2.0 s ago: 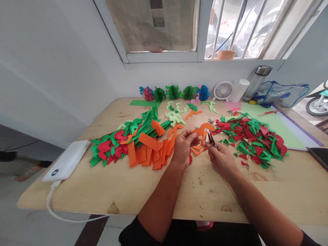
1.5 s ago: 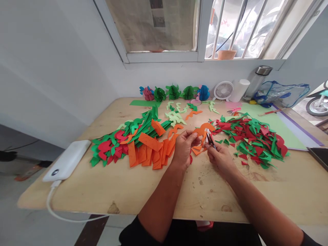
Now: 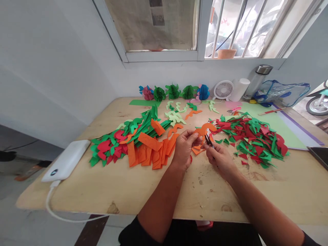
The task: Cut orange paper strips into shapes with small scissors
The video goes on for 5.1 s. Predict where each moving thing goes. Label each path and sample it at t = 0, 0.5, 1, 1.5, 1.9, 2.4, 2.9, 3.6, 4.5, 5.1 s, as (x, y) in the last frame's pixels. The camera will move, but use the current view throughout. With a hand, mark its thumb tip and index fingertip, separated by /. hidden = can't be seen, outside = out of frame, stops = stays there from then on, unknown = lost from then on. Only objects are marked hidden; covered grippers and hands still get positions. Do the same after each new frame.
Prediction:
right hand: (203, 145)/(207, 151) (202, 146)/(205, 152) (206, 142)/(203, 150) (206, 141)/(209, 158) stops

